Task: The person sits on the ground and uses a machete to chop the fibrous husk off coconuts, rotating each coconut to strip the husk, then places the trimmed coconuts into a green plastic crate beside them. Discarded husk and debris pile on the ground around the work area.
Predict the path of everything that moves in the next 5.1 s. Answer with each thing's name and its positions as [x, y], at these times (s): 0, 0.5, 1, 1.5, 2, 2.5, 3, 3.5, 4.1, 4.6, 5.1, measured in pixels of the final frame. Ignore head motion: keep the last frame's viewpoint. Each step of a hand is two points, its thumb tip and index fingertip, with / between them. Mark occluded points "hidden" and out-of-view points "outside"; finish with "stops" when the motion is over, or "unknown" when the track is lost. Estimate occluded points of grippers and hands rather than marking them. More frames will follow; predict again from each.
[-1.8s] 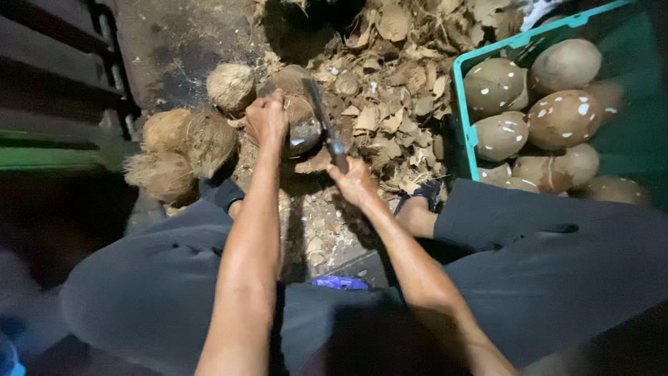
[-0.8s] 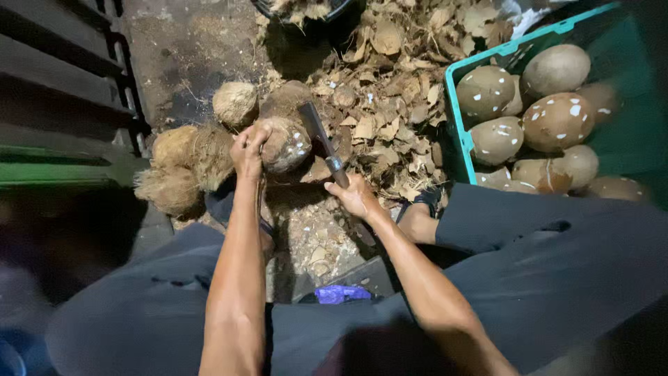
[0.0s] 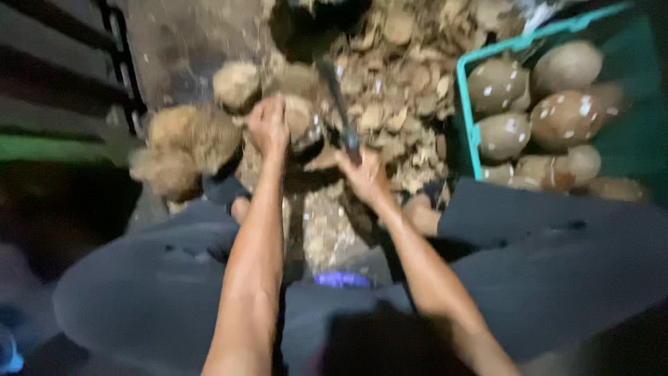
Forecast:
machete with wooden handle: [343, 117] [320, 154] [366, 99] [349, 104] [352, 107] [338, 130] [373, 90] [386, 93] [334, 130] [342, 112] [342, 126]
partly peeled coconut with white chips: [293, 123] [276, 138] [295, 133] [293, 135] [293, 136] [285, 130] [299, 127] [308, 123] stops
left hand: [282, 96]/[277, 99] [248, 111]/[251, 120] [284, 113]/[269, 108] [278, 113]/[264, 109] [281, 116]/[269, 112] [270, 116]/[257, 134] [285, 92]/[277, 93] [293, 83]/[289, 85] [294, 89]/[293, 87] [294, 87]/[290, 92] [295, 91]/[290, 96]
right hand: [338, 162]/[347, 167] [319, 182]/[332, 190] [348, 151]/[360, 169] [338, 155]/[347, 169] [340, 156]/[346, 173] [329, 166]/[341, 174] [360, 147]/[366, 150] [360, 150]/[365, 167] [334, 161]/[345, 171] [337, 157]/[347, 172] [342, 159]/[349, 165]

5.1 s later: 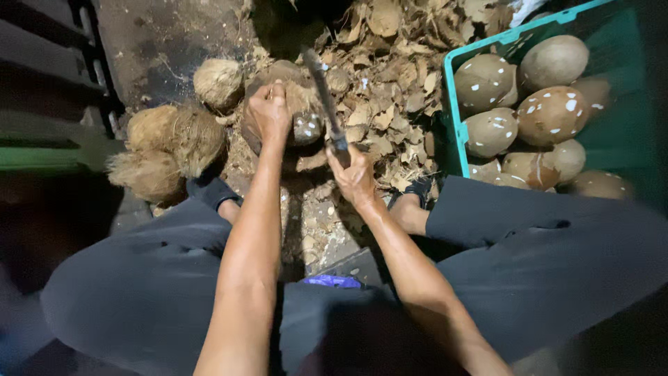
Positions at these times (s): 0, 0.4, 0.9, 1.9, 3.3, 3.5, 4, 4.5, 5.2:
machete with wooden handle: [330, 117] [331, 121] [336, 127] [329, 124] [316, 116] [334, 125] [314, 141] [335, 102] [332, 98]
partly peeled coconut with white chips: [294, 116] [295, 115] [295, 119] [289, 119] [288, 122] [295, 122] [272, 135] [284, 127] [287, 127]
left hand: [280, 80]/[275, 85] [281, 82]/[277, 84] [282, 82]/[274, 86] [273, 81]/[269, 86] [276, 90]/[270, 96] [287, 89]/[273, 90] [249, 102]/[245, 103] [262, 85]/[266, 102] [267, 95]/[269, 109]
right hand: [331, 151]/[338, 157] [331, 152]/[340, 166] [328, 154]/[339, 163] [325, 156]/[336, 169] [323, 155]/[324, 151] [326, 160]/[336, 165] [311, 171]/[331, 174] [327, 152]/[344, 168] [323, 157]/[326, 167]

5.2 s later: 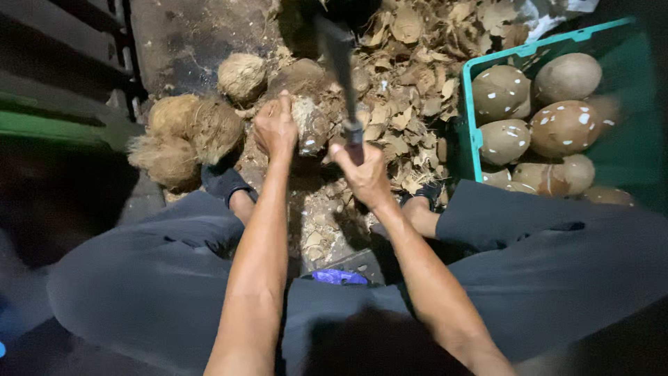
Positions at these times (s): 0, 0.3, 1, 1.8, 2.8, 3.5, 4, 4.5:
machete with wooden handle: [348, 99] [341, 111] [350, 106] [330, 127] [345, 110] [328, 147] [332, 131] [340, 121]
left hand: [284, 93]/[285, 107] [288, 90]/[282, 101] [293, 94]/[286, 100] [270, 99]/[275, 116] [281, 102]/[270, 107] [273, 109]/[269, 111] [273, 103]/[269, 112] [271, 109]/[268, 110]
right hand: [335, 156]/[336, 166] [333, 151]/[348, 169] [340, 150]/[342, 160] [329, 163]/[342, 174] [337, 157]/[346, 167] [335, 173]/[342, 175] [334, 165]/[337, 171] [333, 162]/[346, 171]

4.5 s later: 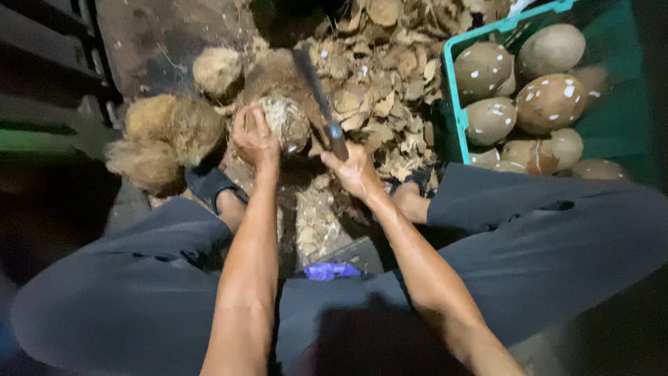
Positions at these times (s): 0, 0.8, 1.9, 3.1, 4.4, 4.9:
machete with wooden handle: [326, 113] [322, 142] [318, 139] [318, 104] [313, 122] [322, 115]
left hand: [254, 106]/[251, 107] [247, 106]/[249, 103] [241, 102]/[243, 106] [258, 90]/[257, 99] [261, 94]/[257, 103] [262, 91]/[265, 99]
right hand: [322, 156]/[336, 163] [313, 170]/[329, 177] [310, 165]/[326, 164] [313, 149]/[329, 161] [315, 154]/[319, 162] [320, 148]/[326, 148]

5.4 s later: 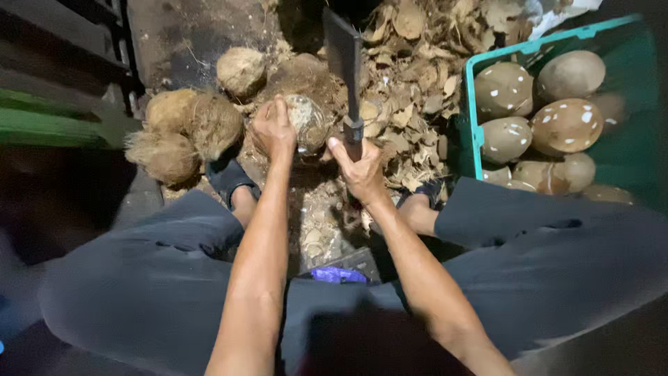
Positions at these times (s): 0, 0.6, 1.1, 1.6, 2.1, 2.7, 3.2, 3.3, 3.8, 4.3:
machete with wooden handle: [352, 96] [331, 134] [339, 117] [332, 113] [336, 124] [326, 139] [335, 112] [324, 126] [328, 127] [324, 122]
partly peeled coconut with white chips: [299, 124] [296, 125] [284, 130] [288, 132] [281, 131] [276, 131] [288, 126] [289, 124] stops
left hand: [280, 92]/[277, 99] [278, 98]/[274, 105] [257, 101]/[261, 112] [263, 104]/[261, 108] [251, 110]/[259, 123] [281, 115]/[236, 117] [262, 86]/[277, 101] [270, 82]/[277, 95] [279, 84]/[277, 96] [279, 88]/[280, 103]
right hand: [332, 147]/[333, 160] [328, 156]/[337, 152] [333, 156]/[346, 165] [328, 157]/[337, 165] [326, 153]/[344, 168] [319, 172]/[328, 177] [332, 153]/[342, 165] [324, 160]/[336, 173] [322, 156]/[336, 170] [326, 157]/[332, 167]

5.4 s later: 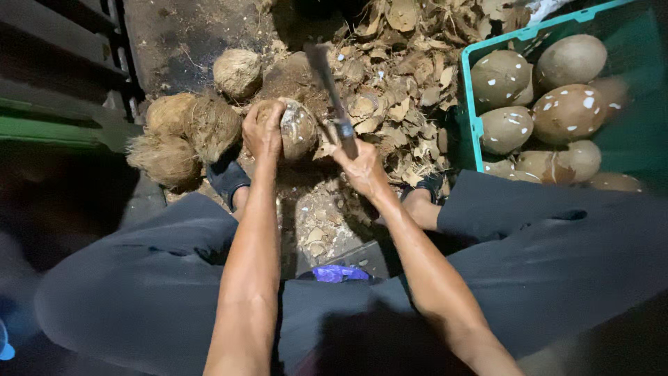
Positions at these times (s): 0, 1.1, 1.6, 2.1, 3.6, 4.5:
machete with wooden handle: [336, 107] [334, 109] [343, 111] [323, 129] [342, 102] [344, 127]
left hand: [281, 99]/[274, 100] [274, 100]/[273, 110] [273, 99]/[271, 108] [266, 100]/[265, 108] [286, 101]/[265, 112] [270, 102]/[254, 112]
right hand: [333, 151]/[345, 164] [338, 154]/[348, 164] [339, 149]/[347, 158] [324, 168]/[337, 173] [339, 150]/[348, 163] [337, 159]/[346, 168]

